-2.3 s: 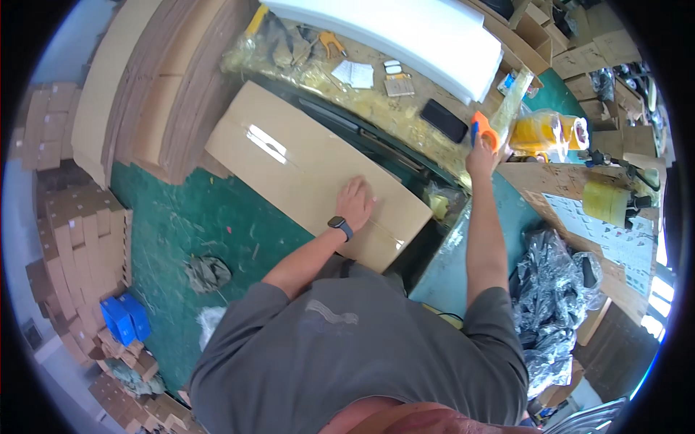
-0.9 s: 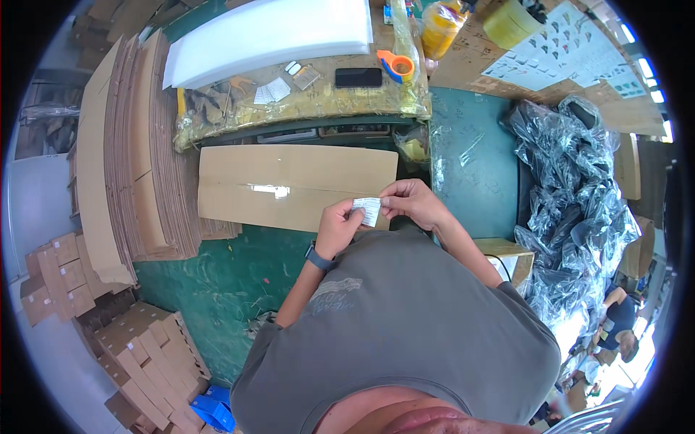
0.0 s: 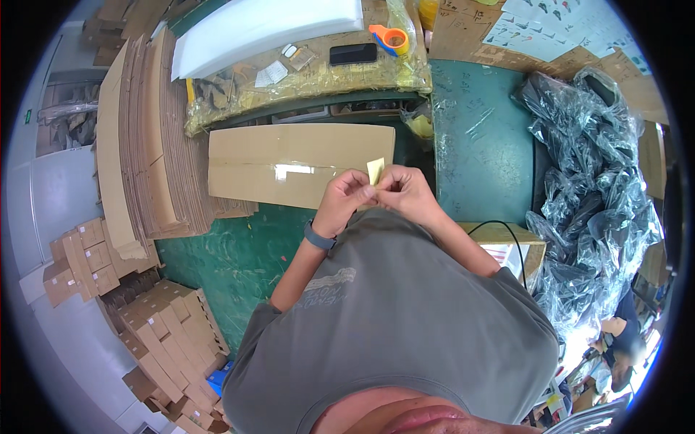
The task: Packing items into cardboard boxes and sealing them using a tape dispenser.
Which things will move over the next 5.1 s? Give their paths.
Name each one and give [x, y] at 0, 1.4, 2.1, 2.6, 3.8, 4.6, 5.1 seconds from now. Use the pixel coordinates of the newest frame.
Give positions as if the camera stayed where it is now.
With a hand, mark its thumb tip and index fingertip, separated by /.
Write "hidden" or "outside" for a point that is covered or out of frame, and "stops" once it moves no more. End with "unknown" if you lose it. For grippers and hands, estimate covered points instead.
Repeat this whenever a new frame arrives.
long sealed cardboard box: [299, 165] [306, 162] [304, 174] [304, 171] [198, 296] [136, 335] [141, 335]
small white label: [375, 171] [406, 149] hidden hidden hidden hidden hidden
left hand: [369, 186]/[370, 183] [361, 180]/[368, 157] [238, 155]/[220, 157] [221, 169]/[215, 180] [197, 339]/[206, 344] [161, 367]/[168, 368] [136, 340]/[144, 345]
right hand: [373, 191]/[383, 194] [405, 149]/[404, 153] [386, 153]/[394, 157] [412, 148]/[424, 162] [100, 256]/[106, 252] [86, 302]/[87, 302] [122, 321]/[124, 319]

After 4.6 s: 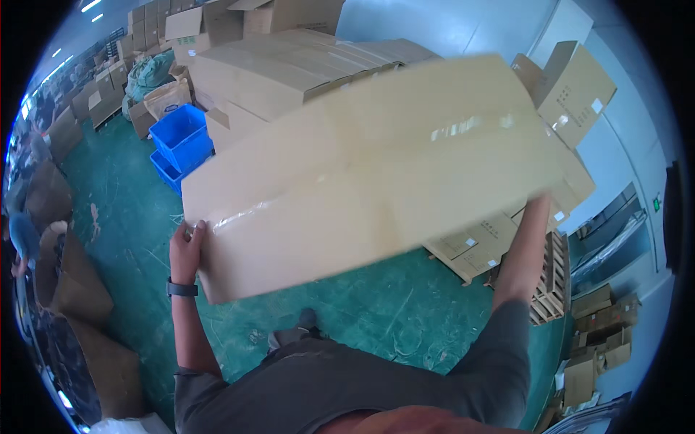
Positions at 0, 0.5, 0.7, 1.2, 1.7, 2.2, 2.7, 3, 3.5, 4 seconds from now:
long sealed cardboard box: [364, 174] [358, 130] [363, 123] [372, 125] [374, 119] hidden hidden hidden hidden hidden
left hand: [203, 224]/[194, 224] [356, 165]/[325, 156] [360, 157]/[333, 151] [349, 168]/[339, 169] [370, 209]/[354, 202] outside unknown
right hand: [553, 146]/[544, 138] [421, 126]/[417, 125] [420, 117]/[419, 116] [423, 119]/[416, 120] [405, 135]/[404, 131] [307, 289]/[306, 286] [190, 420]/[189, 417] unknown

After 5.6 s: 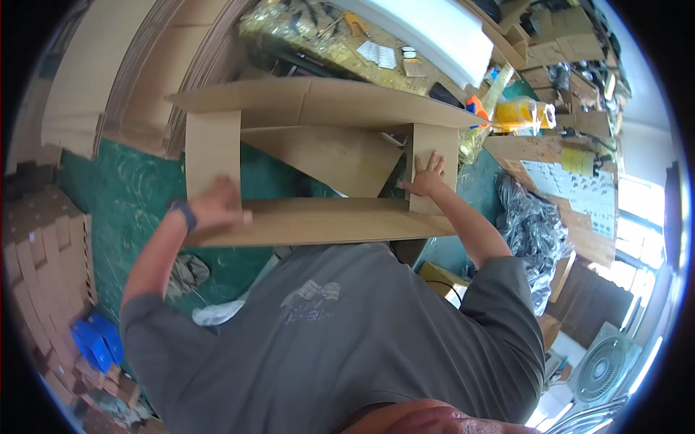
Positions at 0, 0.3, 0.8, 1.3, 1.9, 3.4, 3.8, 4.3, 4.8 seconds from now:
orange and blue tape dispenser: [476, 110] [476, 110] [476, 110] [487, 112] [365, 90] [253, 155] [263, 143] [431, 162] hidden
long folding cardboard box: [320, 163] [324, 150] [341, 156] [331, 160] [309, 164] [320, 150] [330, 153] [332, 165] [330, 165]
left hand: [247, 227]/[238, 186] [240, 190]/[241, 168] [301, 160]/[294, 127] [314, 154]/[313, 111] [322, 160]/[328, 112] [179, 152]/[183, 145] [204, 136]/[202, 153] [346, 130]/[317, 112] [387, 143]/[362, 119]
right hand: [401, 181]/[418, 157] [406, 115]/[413, 95] [428, 133]/[431, 120] [483, 114]/[490, 112] [350, 79]/[359, 82] [274, 172]/[257, 155] [284, 159]/[277, 144] [436, 177]/[428, 162] [445, 179]/[444, 165]

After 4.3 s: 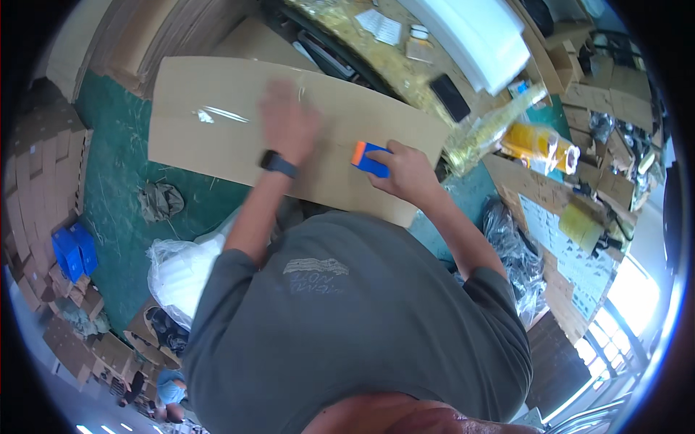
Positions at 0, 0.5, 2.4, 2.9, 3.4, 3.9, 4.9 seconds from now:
orange and blue tape dispenser: [374, 159] hidden [487, 125] stops
long folding cardboard box: [295, 136] [291, 134] [351, 93] [351, 114] [347, 121] stops
bagged black bicycle saddle: hidden hidden hidden [427, 348] [434, 348] [413, 218] [294, 72]
bagged black bicycle saddle: hidden hidden hidden hidden hidden [458, 318] [321, 102]
left hand: [296, 103]/[265, 80] [342, 124]/[316, 93] [225, 79]/[262, 88] [392, 267]/[398, 257] [402, 340]/[413, 327] [367, 226]/[377, 202] [390, 126]/[404, 106]
right hand: [381, 177]/[377, 158] [414, 179]/[417, 163] [389, 239]/[385, 213] [427, 340]/[402, 343] [415, 367]/[421, 364] [439, 340]/[449, 336] [462, 299]/[468, 301]

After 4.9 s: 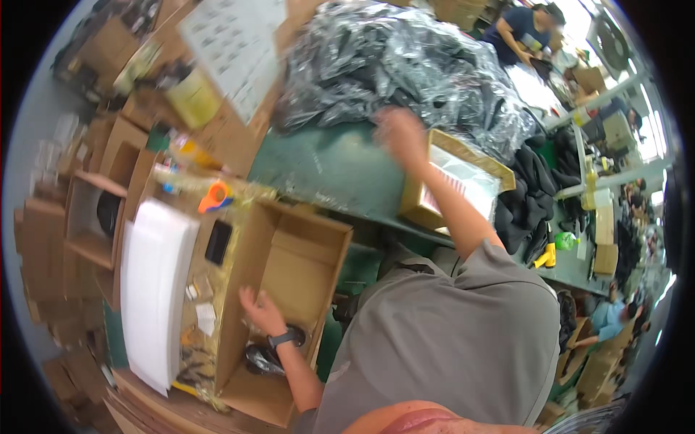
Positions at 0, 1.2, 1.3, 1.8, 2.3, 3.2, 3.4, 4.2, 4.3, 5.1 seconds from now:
bagged black bicycle saddle: hidden [334, 199] [295, 271] [290, 333] [288, 328] [282, 317] stops
bagged black bicycle saddle: hidden [440, 124] [332, 251] [283, 306] [285, 303] [287, 297] stops
bagged black bicycle saddle: hidden hidden hidden hidden [440, 116] [306, 241] [316, 244] [309, 258] [301, 265] [289, 284]
bagged black bicycle saddle: hidden hidden hidden hidden [485, 110] [462, 121] [372, 139] [305, 249] [305, 235] [294, 261]
left hand: [262, 293]/[243, 288] [358, 250]/[343, 224] [315, 297]/[308, 286] [308, 321]/[296, 323] [472, 125]/[469, 111] [305, 224]/[284, 226] [289, 267]/[299, 267] [319, 262]/[329, 258] [306, 267]/[305, 271] [293, 290]/[270, 292]
right hand: [381, 132]/[381, 119] [432, 149]/[420, 130] [363, 220]/[328, 210] [295, 293]/[290, 292] [499, 126]/[493, 100] [453, 109]/[447, 93] [377, 137]/[376, 126] [304, 225]/[300, 228] [304, 225]/[305, 225] [294, 271]/[293, 257]

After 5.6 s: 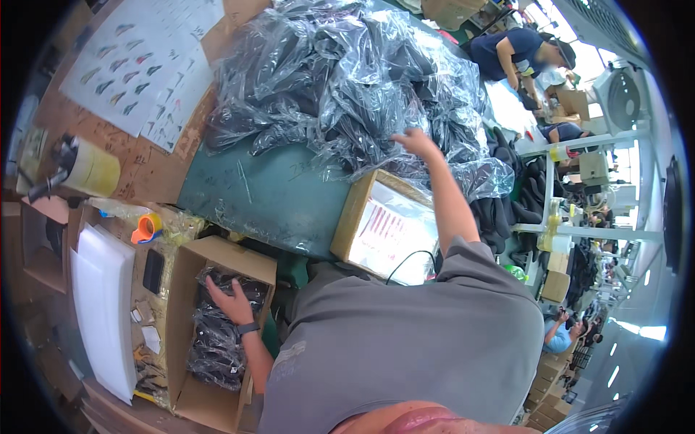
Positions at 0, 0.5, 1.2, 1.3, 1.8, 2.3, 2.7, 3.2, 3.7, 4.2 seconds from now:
bagged black bicycle saddle: [233, 291] [229, 285] [216, 300] [215, 301] [232, 279] [231, 288] [231, 288] [231, 288] hidden hidden
bagged black bicycle saddle: hidden [386, 130] [352, 130] [339, 131] [251, 265] [247, 257] [237, 270] [237, 270] hidden hidden
white foam sheet: [103, 309] [103, 309] [103, 309] [103, 309] [103, 309] [103, 309] [100, 318] [140, 304] [223, 312] [358, 291]
left hand: [233, 280]/[208, 275] [250, 284]/[224, 278] [243, 302]/[230, 293] [244, 308]/[233, 299] [261, 277]/[252, 268] [259, 337]/[246, 321] [114, 295]/[102, 294] [160, 310]/[159, 305] [228, 286]/[223, 281] [394, 217]/[395, 194]
right hand: [394, 136]/[406, 135] [404, 140]/[402, 138] [330, 154]/[369, 142] [327, 146]/[365, 132] [262, 280]/[249, 242] [254, 262]/[237, 245] [202, 315]/[194, 298] [386, 284]/[393, 272] [496, 192]/[513, 190] [461, 182]/[479, 179]

